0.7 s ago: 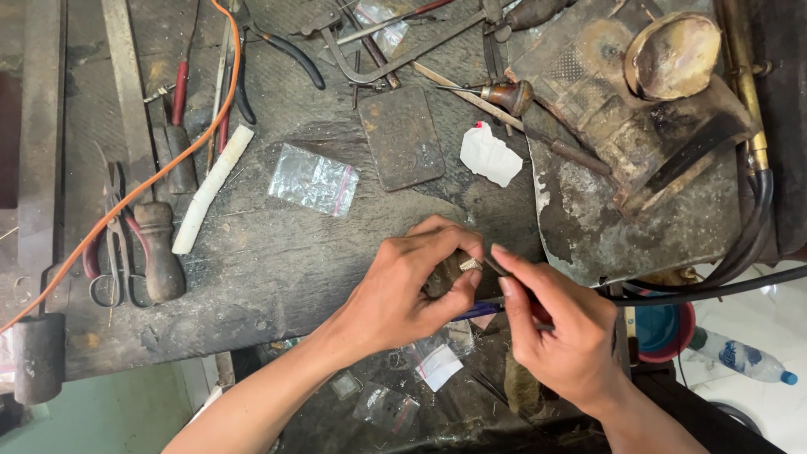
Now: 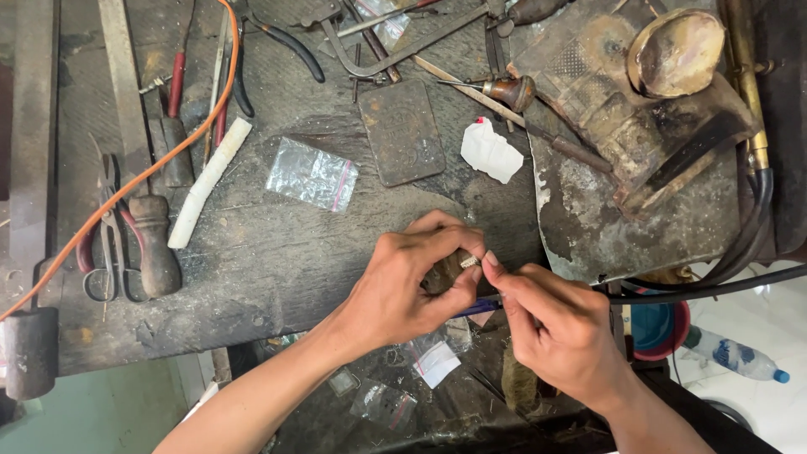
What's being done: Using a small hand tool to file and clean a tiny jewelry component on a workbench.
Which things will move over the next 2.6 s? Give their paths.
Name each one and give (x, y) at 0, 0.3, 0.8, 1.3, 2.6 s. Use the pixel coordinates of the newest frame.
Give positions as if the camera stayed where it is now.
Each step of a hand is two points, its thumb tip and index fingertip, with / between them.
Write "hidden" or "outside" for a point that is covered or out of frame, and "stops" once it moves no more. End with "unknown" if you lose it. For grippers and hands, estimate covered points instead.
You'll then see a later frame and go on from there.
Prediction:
small dark filing tool: (485, 266) (484, 264) (483, 264) (482, 264) (527, 265)
right hand: (500, 285)/(490, 269) (503, 294)/(482, 265) (503, 301)/(476, 261) (507, 290)/(485, 260) (510, 262)/(490, 250)

